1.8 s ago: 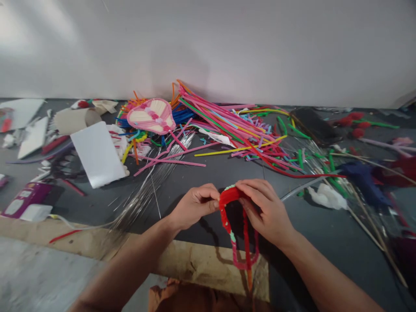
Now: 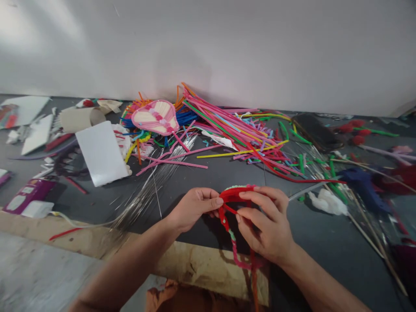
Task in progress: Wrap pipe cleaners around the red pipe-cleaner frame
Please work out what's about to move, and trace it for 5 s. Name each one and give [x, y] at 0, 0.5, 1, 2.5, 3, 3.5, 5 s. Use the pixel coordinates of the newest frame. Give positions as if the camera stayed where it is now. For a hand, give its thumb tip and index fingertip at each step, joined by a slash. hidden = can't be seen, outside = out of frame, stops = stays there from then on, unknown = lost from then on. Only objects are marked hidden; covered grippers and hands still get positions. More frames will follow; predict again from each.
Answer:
red pipe-cleaner frame: [243, 222] [249, 223] [250, 224] [250, 224] [250, 224] [251, 224] [251, 251]
left hand: [225, 200]/[222, 206] [227, 203]/[223, 208] [222, 203]/[227, 203] [218, 205]/[225, 199] [218, 204]/[227, 199] [226, 202]/[222, 208] [236, 225]/[235, 220]
right hand: [241, 216]/[239, 216] [246, 202]/[244, 184] [249, 201]/[243, 187] [247, 200]/[244, 189] [247, 199]/[243, 188] [249, 200]/[244, 189] [236, 208]/[230, 207]

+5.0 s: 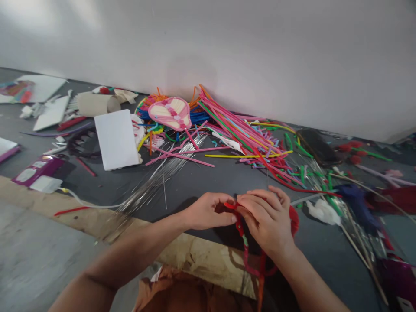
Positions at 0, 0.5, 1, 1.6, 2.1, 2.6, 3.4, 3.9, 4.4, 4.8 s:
red pipe-cleaner frame: [254, 243] [258, 220] [254, 217] [239, 200] [232, 202] [244, 208] [245, 228] [240, 227] [227, 227] [222, 228]
left hand: [241, 219]/[239, 215] [234, 194]/[231, 204] [230, 191]/[228, 199] [214, 170]/[213, 176] [214, 169]/[209, 174] [206, 163]/[201, 154] [267, 204]/[270, 205] [261, 202]/[266, 208] [248, 198]/[248, 203] [237, 195]/[242, 198]
right hand: [241, 204]/[236, 202] [267, 195]/[272, 179] [266, 187]/[260, 182] [271, 189]/[263, 181] [269, 194]/[262, 189] [283, 198]/[275, 196] [274, 205]/[269, 214] [263, 208]/[253, 208] [264, 198]/[258, 192] [240, 221]/[241, 209]

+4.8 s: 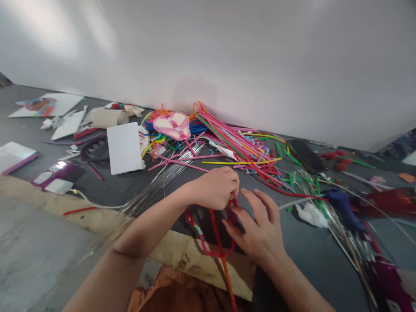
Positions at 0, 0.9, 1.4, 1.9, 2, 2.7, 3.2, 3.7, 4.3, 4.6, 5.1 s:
red pipe-cleaner frame: [214, 225] [216, 226] [220, 232] [230, 231] [231, 230] [232, 231] [234, 230] [233, 231] [216, 226] stops
left hand: [228, 196]/[233, 199] [233, 197]/[234, 200] [236, 202]/[241, 205] [242, 202]/[246, 208] [241, 202]/[246, 208] [239, 201]/[241, 208] [244, 206]/[240, 208] [240, 204]/[237, 207] [224, 199]/[220, 199] stops
right hand: [230, 219]/[231, 208] [235, 212]/[229, 206] [240, 211]/[235, 209] [249, 209]/[241, 208] [249, 209]/[242, 208] [249, 199]/[250, 202] [250, 198]/[248, 200] [257, 189]/[251, 199] [255, 189]/[250, 190] [266, 195]/[260, 192] [322, 225]/[308, 216]

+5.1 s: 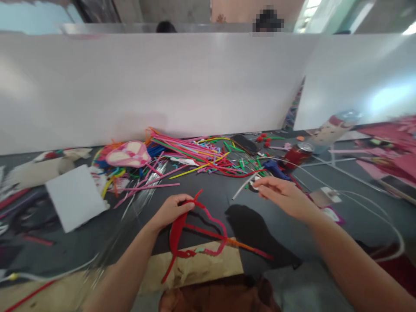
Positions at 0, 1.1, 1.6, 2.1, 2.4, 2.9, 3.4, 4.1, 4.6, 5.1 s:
red pipe-cleaner frame: [197, 230] [199, 236] [198, 230] [197, 228] [197, 229] [197, 229] [197, 230] [215, 192] [209, 199] [213, 205]
left hand: [195, 203]/[195, 205] [196, 209]/[198, 207] [196, 204]/[197, 204] [196, 203]/[197, 204] [196, 203]/[197, 204] [195, 202]/[196, 203] [196, 204]/[197, 206] [170, 165]/[172, 166] [196, 188]/[197, 187] [196, 197]/[199, 199]
right hand: [257, 188]/[252, 187] [254, 224]/[251, 220] [304, 231]/[299, 227] [313, 230]/[307, 225] [304, 218]/[297, 212] [291, 177]/[287, 177] [249, 188]/[244, 185] [223, 187]/[222, 191] [221, 200]/[215, 196] [235, 178]/[228, 179]

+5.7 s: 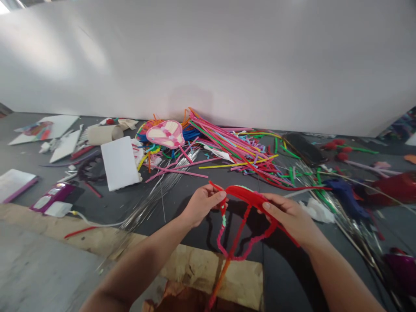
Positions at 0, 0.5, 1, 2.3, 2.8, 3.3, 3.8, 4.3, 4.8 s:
red pipe-cleaner frame: [244, 220] [241, 222] [243, 220] [236, 211] [235, 214] [230, 218] [230, 218] [230, 218] [230, 213]
scissors with red and yellow handles: hidden hidden hidden hidden hidden [343, 289] [306, 265] [299, 256] [352, 273]
left hand: [226, 191]/[223, 194] [224, 193]/[221, 195] [224, 194]/[226, 196] [224, 195]/[228, 192] [225, 197]/[228, 193] [207, 212]/[206, 211] [203, 224]/[206, 220] [233, 222]/[234, 220] [239, 197]/[249, 192]

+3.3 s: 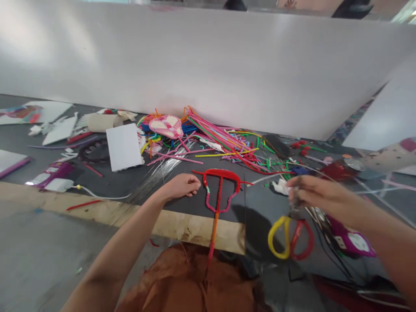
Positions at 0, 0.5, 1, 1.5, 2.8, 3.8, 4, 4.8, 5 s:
red pipe-cleaner frame: [220, 191] [220, 191] [220, 191] [220, 190] [216, 198] stops
scissors with red and yellow handles: [292, 221] [274, 222] [271, 219] [301, 219] [241, 189] stops
left hand: [203, 185]/[201, 187] [201, 191]/[202, 191] [224, 188]/[224, 189] [228, 174]/[236, 171] [219, 176]/[223, 172] stops
right hand: [285, 191]/[277, 192] [271, 204]/[267, 200] [277, 228]/[274, 214] [298, 221]/[293, 203] [240, 194]/[239, 180] stops

